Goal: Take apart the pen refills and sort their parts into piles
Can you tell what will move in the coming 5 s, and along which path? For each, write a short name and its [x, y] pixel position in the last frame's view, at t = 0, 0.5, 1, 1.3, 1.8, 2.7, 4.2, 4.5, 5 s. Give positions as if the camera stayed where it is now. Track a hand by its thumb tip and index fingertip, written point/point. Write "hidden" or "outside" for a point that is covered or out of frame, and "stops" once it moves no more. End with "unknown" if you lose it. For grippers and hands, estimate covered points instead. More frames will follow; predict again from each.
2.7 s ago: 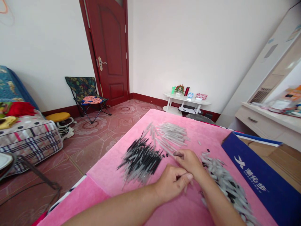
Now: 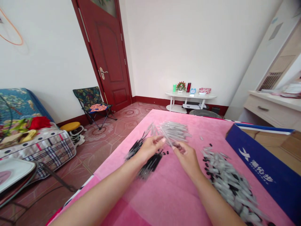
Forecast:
translucent pen barrel: [167, 139] [151, 131] [149, 127] [163, 138] [173, 144] [173, 146] stops
black ink refill: hidden hidden hidden [188, 143] [207, 134] [189, 139] hidden hidden hidden
left hand: [164, 140]/[165, 137] [155, 127]/[157, 128] [152, 126]/[153, 126] [165, 136]/[167, 137] [174, 144]/[173, 143] [174, 147]/[173, 143] stops
right hand: [175, 147]/[172, 145] [158, 168]/[154, 167] [158, 170]/[155, 173] [189, 145]/[191, 138] [212, 133]/[217, 131] [194, 138]/[196, 138] [197, 141]/[193, 138] [196, 141]/[195, 142] [191, 141]/[191, 142]

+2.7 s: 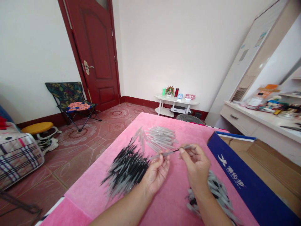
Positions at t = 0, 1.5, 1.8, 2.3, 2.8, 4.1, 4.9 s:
clear pen cap: hidden [183, 147] [184, 149] [179, 152] [178, 152] [175, 165] [175, 165]
right hand: [182, 150]/[184, 149] [185, 151]/[181, 147] [184, 151]/[183, 151] [179, 152]/[179, 152] [178, 151]/[178, 151] [182, 157]/[182, 155] [178, 157]/[177, 156]

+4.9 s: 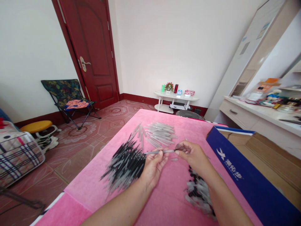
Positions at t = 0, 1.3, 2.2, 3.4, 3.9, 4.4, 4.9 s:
translucent pen barrel: [161, 151] [159, 151] [159, 152] [167, 152] [173, 154] [172, 155] [170, 156]
clear pen cap: [174, 159] [174, 159] [174, 159] [179, 156] [187, 145] [184, 147] [179, 149]
left hand: [162, 153]/[162, 150] [161, 153]/[161, 150] [162, 153]/[161, 150] [165, 154]/[169, 157] [169, 156]/[172, 154] [169, 157]/[171, 156] [168, 157]/[168, 159]
right hand: [177, 151]/[176, 150] [175, 148]/[176, 154] [174, 149]/[176, 157] [181, 156]/[179, 155] [189, 146]/[185, 143] [184, 147]/[182, 147] [178, 147]/[179, 149]

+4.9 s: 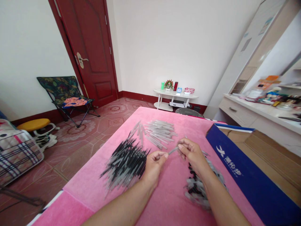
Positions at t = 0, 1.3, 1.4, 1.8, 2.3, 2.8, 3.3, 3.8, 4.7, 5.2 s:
translucent pen barrel: hidden [155, 143] [155, 143] [155, 143] [159, 142] [137, 128] [136, 129] [139, 129] [158, 144] [158, 144]
black ink refill: hidden hidden hidden hidden hidden hidden hidden [156, 155] [176, 140] [170, 142]
left hand: [169, 155]/[168, 157] [167, 153]/[174, 163] [172, 158]/[177, 169] [176, 163]/[181, 175] [162, 148]/[163, 145] [143, 132]/[145, 133] [141, 131]/[143, 132] [139, 130]/[140, 130] [159, 143]/[159, 143] [159, 144]/[159, 143]

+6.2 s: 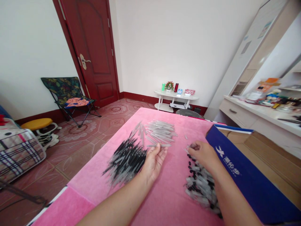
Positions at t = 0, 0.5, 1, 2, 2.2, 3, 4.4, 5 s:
clear pen cap: [189, 148] [178, 147] [177, 149] [172, 158] stops
black pen end plug: hidden hidden hidden hidden [181, 149] [172, 146] [172, 148] [172, 149]
right hand: [188, 149]/[190, 152] [179, 149]/[176, 145] [178, 151]/[175, 146] [192, 160]/[191, 160] [181, 151]/[180, 150] [173, 146]/[172, 145] [172, 146]/[174, 154] [173, 146]/[174, 155]

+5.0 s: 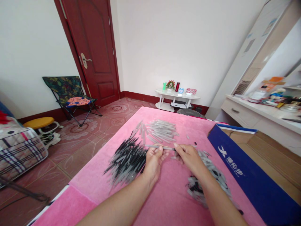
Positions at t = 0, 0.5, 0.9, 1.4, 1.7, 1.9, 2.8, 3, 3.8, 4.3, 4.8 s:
translucent pen barrel: [160, 148] [161, 148] [161, 150] [167, 149] [172, 150] [173, 150] [173, 155] [176, 156] hidden hidden hidden
clear pen cap: [174, 158] [174, 158] [174, 158] [175, 158] [188, 147] [189, 147] [186, 151] hidden hidden hidden hidden
black pen end plug: [174, 149] [170, 155] [167, 159] hidden hidden hidden hidden hidden hidden hidden hidden
left hand: [162, 147]/[162, 147] [162, 147]/[161, 147] [160, 146]/[164, 146] [166, 148]/[169, 153] unknown
right hand: [175, 146]/[176, 155] [173, 149]/[176, 155] [188, 150]/[186, 150] [176, 159]/[174, 156] [190, 149]/[188, 147] [190, 149]/[189, 147] [186, 153]/[183, 153] [186, 158]/[183, 158] unknown

